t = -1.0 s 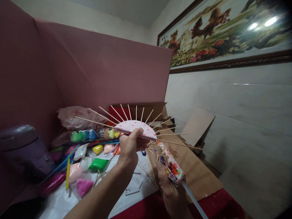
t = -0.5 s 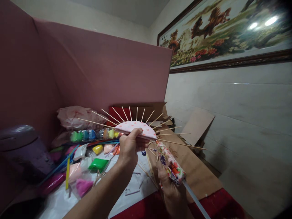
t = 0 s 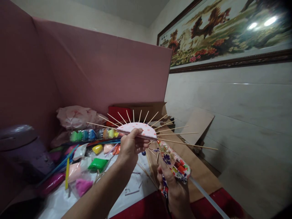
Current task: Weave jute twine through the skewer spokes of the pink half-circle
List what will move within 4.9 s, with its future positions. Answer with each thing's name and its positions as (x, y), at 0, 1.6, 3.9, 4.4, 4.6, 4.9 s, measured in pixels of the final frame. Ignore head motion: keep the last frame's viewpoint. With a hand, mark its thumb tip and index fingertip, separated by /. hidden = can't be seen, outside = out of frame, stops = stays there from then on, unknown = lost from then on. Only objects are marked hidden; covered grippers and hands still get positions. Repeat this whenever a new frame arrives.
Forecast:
pink half-circle with skewer spokes: (137, 130) (132, 125) (124, 120) stops
floral hot glue gun: (173, 162) (183, 147) hidden (165, 158) stops
left hand: (141, 131)/(145, 135) (136, 125)/(138, 128) (128, 121)/(131, 123) (129, 122)/(132, 124) stops
right hand: (162, 165)/(158, 171) (178, 150)/(179, 152) unknown

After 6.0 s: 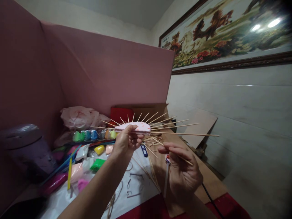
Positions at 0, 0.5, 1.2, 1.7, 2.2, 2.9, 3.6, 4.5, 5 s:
pink half-circle with skewer spokes: (134, 127) (134, 128) (135, 128) (135, 128) (135, 128) (135, 128) (139, 129) (142, 126) (141, 125)
loose wooden skewer: (172, 151) (175, 152) (171, 154) (176, 152) (175, 151) (177, 151) (175, 142) (177, 147) (171, 151)
left hand: (137, 127)/(140, 128) (137, 127)/(140, 130) (138, 128)/(141, 130) (137, 128)/(140, 130) (138, 128)/(141, 131) (138, 128)/(140, 131) (139, 129)/(140, 129) (139, 126)/(145, 122) (138, 125)/(145, 120)
right hand: (172, 155)/(171, 151) (178, 159)/(177, 155) (173, 158)/(170, 154) (179, 159)/(177, 155) (179, 155)/(178, 152) (184, 155)/(184, 153) (181, 142)/(180, 142) (191, 155)/(191, 151) (185, 162)/(186, 159)

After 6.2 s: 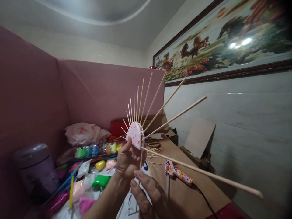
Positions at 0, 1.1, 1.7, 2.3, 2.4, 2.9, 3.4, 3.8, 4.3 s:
pink half-circle with skewer spokes: (135, 134) (118, 129) (128, 133) (136, 138) (136, 138) (144, 138) (144, 140) (142, 142) (139, 142)
loose wooden skewer: (140, 173) (175, 162) hidden hidden hidden hidden hidden hidden hidden
left hand: (130, 135)/(137, 142) (121, 130)/(124, 132) (132, 135)/(133, 136) (141, 140)/(141, 143) (143, 141)/(142, 141) (145, 145)/(143, 145) (140, 140)/(142, 150) (137, 138)/(141, 150) (134, 138)/(138, 145)
right hand: (137, 192)/(133, 184) (182, 178)/(168, 167) unknown

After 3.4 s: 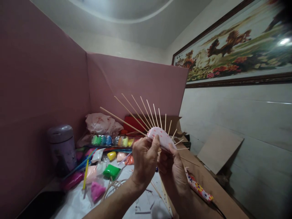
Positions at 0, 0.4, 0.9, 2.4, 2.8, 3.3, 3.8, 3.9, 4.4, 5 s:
pink half-circle with skewer spokes: (161, 137) (159, 139) (156, 139) (159, 136) (161, 138) (161, 141) (170, 139) (170, 141) (168, 144) (166, 143)
left hand: (158, 137)/(159, 149) (154, 135)/(157, 148) (152, 133)/(155, 142) (150, 138)/(147, 143) (150, 139)/(147, 144) (151, 139)/(148, 145) (169, 147)/(166, 136) (172, 149)/(171, 135) (172, 149)/(174, 145) (173, 148)/(173, 141)
right hand: (170, 146)/(166, 145) (167, 147)/(163, 144) (167, 148)/(158, 143) (165, 143)/(169, 138) (171, 143)/(176, 140) (169, 145)/(169, 136) (175, 145)/(176, 138) (174, 146)/(174, 139) (172, 148)/(171, 142) (171, 148)/(170, 141)

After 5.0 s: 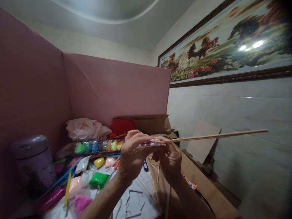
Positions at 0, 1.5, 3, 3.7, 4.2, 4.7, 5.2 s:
pink half-circle with skewer spokes: (151, 143) (147, 138) (153, 138) (152, 139) (153, 141) (152, 139) (147, 139)
left hand: (156, 148)/(156, 141) (134, 139)/(135, 136) (150, 147)/(150, 145) (151, 147)/(151, 140) (152, 147)/(155, 142) (150, 145)/(150, 143) (143, 137)/(144, 134)
right hand: (155, 147)/(155, 140) (153, 149)/(149, 156) unknown

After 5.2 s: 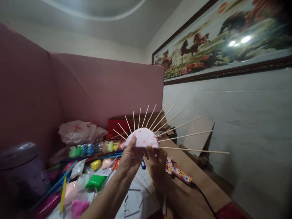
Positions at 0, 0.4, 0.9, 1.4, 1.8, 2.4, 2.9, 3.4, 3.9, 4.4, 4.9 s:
pink half-circle with skewer spokes: (142, 138) (143, 135) (141, 122) (136, 125) (134, 126) (135, 125) (123, 117) (121, 117) (122, 117) (124, 119) (131, 123)
loose wooden skewer: hidden hidden (152, 167) (152, 167) (152, 167) (152, 167) (152, 167) (154, 159) (155, 159) (159, 133) (153, 125)
left hand: (138, 137)/(140, 134) (137, 135)/(143, 130) (136, 122)/(142, 117) (131, 121)/(140, 117) (131, 123)/(136, 120) (134, 126)/(136, 120) (121, 117)/(122, 115) (119, 117)/(119, 115) (121, 118)/(122, 116) (123, 119)/(125, 114) (129, 121)/(132, 116)
right hand: (148, 147)/(145, 154) (141, 142)/(143, 146) (135, 129)/(140, 132) (132, 132)/(137, 136) (131, 138)/(136, 137) (135, 133)/(136, 137) (152, 144)/(153, 147) (150, 173)/(151, 177) (152, 176)/(154, 178) (169, 140)/(167, 136) (167, 131)/(165, 130)

